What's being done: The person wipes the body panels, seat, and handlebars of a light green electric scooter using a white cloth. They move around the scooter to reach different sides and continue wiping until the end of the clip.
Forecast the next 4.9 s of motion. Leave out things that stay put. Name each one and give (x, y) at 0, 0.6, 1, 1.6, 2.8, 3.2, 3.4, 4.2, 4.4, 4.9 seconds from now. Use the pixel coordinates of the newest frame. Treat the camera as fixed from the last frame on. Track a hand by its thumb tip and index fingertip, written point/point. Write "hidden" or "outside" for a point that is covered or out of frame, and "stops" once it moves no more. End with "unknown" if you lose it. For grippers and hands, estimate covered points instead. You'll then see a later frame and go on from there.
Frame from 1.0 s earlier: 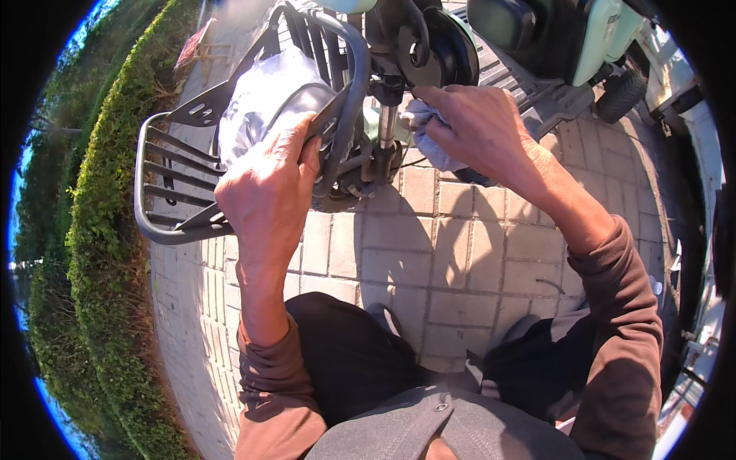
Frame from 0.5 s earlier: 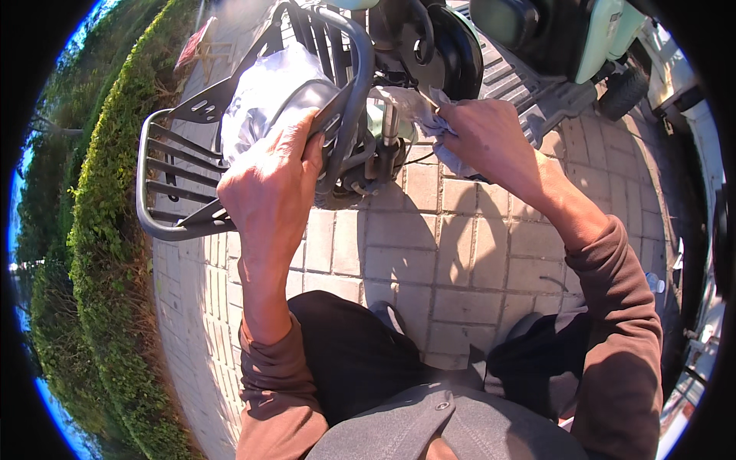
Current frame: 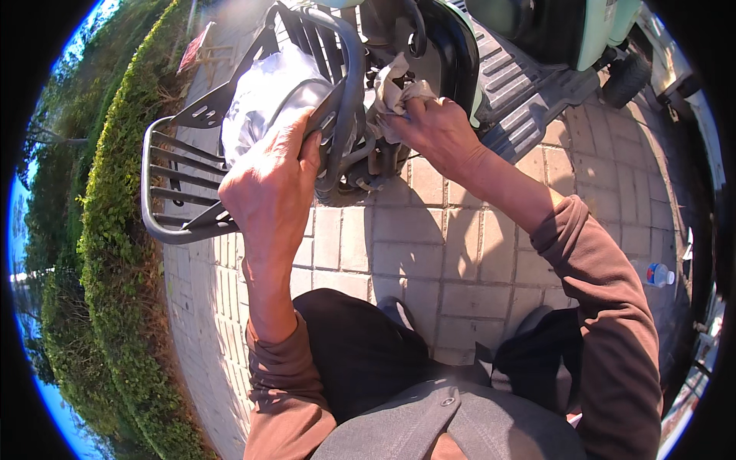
white cloth: (396, 97) (398, 129) outside outside outside outside outside (415, 8) (428, 17) (464, 133)
left hand: (313, 139)/(308, 116) (310, 138)/(300, 116) (306, 141)/(299, 119) (300, 149)/(290, 123) (313, 141)/(305, 117) (318, 143)/(312, 118) (320, 142)/(313, 116) (310, 140)/(303, 119) (308, 137)/(300, 116) (295, 140)/(285, 120)
right hand: (412, 130)/(395, 113) (407, 127)/(415, 117) outside outside outside outside outside (409, 18)/(437, 3) (425, 31)/(453, 16) (448, 153)/(464, 131)

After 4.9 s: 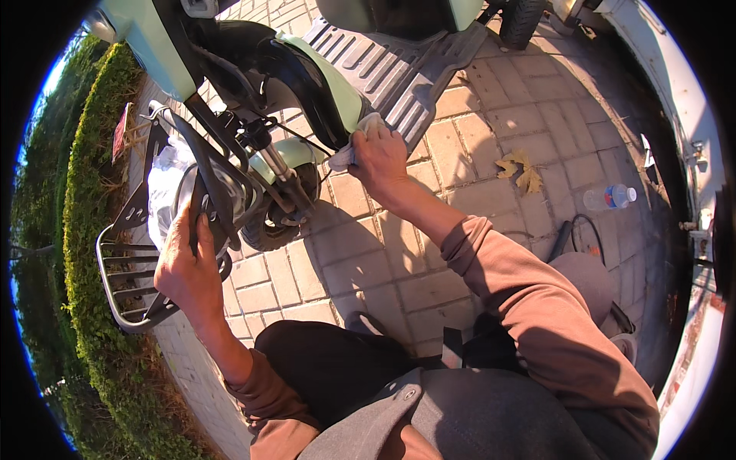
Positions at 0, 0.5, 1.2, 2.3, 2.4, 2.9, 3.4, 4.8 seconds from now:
white cloth: (357, 143) (444, 50) (444, 84) (436, 131) (442, 106) (365, 150) (364, 152) (439, 67)
left hand: (199, 219)/(187, 206) (194, 219)/(182, 206) (187, 226)/(173, 214) (194, 220)/(180, 206) (196, 218)/(181, 205) (196, 217)/(182, 201) (195, 219)/(181, 204) (182, 243)/(168, 228)
right hand: (349, 167)/(356, 141) (439, 56)/(448, 55) (442, 69)/(434, 78) (428, 126)/(436, 130) (428, 107)/(443, 107) (382, 160)/(381, 147) (379, 169)/(375, 160) (460, 66)/(459, 57)

